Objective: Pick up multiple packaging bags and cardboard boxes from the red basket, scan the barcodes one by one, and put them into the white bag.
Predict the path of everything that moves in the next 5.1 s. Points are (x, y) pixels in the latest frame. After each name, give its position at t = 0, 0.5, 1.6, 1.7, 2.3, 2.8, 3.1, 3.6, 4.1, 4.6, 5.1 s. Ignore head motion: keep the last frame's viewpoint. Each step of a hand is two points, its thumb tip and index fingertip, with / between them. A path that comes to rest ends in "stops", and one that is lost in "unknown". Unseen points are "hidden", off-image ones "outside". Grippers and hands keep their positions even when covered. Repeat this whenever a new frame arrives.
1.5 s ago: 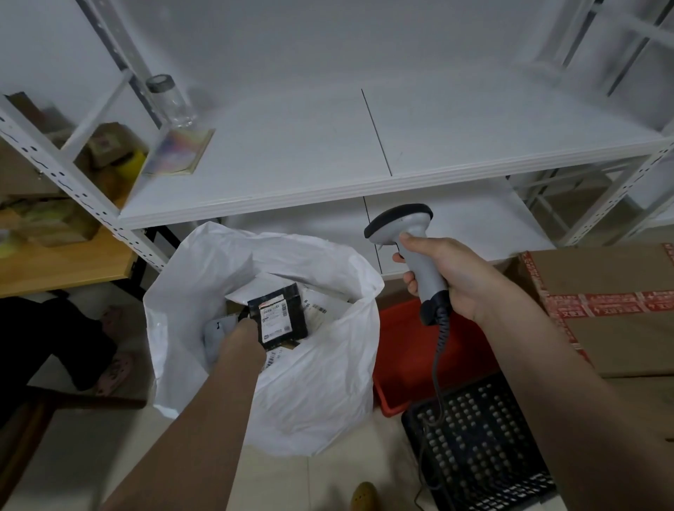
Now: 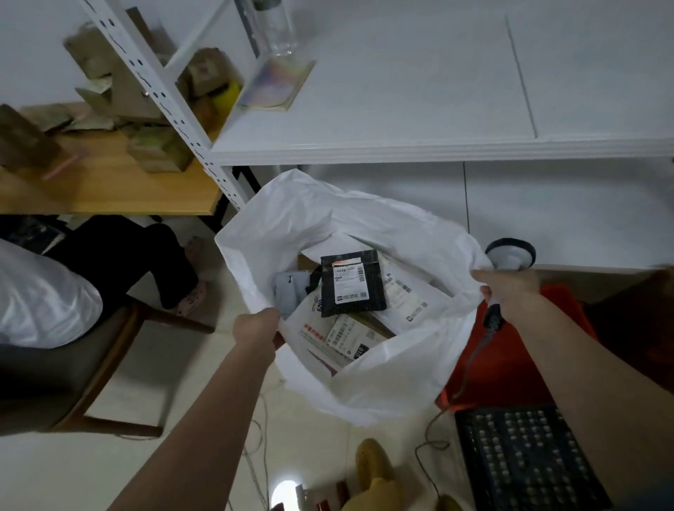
gray barcode scanner: (508, 270) (504, 230) (413, 263) (424, 245) (405, 200) (396, 223) (388, 254) (402, 248) (401, 285) (406, 289) (407, 250)
large white woven bag: (353, 300) (362, 287) (344, 283) (350, 283) (354, 284) (361, 290) (363, 304) (356, 303) (356, 304) (349, 302) (353, 282)
left hand: (278, 318)/(273, 319) (288, 276)/(286, 273) (341, 261)/(330, 274) (320, 247)/(291, 256) (274, 237)/(271, 234) (334, 261)/(338, 256) (359, 247)/(359, 261) (328, 240)/(325, 239) (334, 257)/(334, 256) (342, 310)/(339, 288) (368, 283)/(361, 275)
right hand: (469, 274)/(486, 279) (473, 241)/(483, 239) (392, 268)/(398, 268) (402, 249)/(411, 251) (399, 221)/(403, 210) (385, 237)/(391, 224) (377, 264)/(380, 257) (383, 258)/(391, 252) (378, 303)/(391, 299) (390, 308)/(396, 304) (381, 257)/(386, 252)

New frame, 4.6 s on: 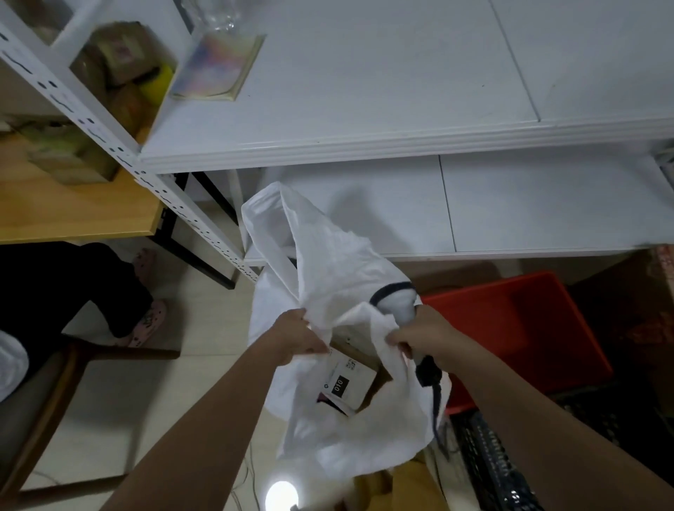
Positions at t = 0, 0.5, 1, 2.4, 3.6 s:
gray barcode scanner: (405, 317) (404, 272) (423, 267) (577, 232) (449, 213)
large white woven bag: (339, 342) (342, 321) (349, 316) (385, 263) (385, 263)
left hand: (331, 351)/(323, 319) (361, 319)/(350, 305) (333, 303)/(345, 298) (561, 281)/(559, 283) (455, 238)/(450, 241)
right hand: (389, 343)/(395, 337) (373, 283)/(378, 274) (394, 280)/(399, 269) (559, 239)/(561, 238) (515, 252)/(510, 243)

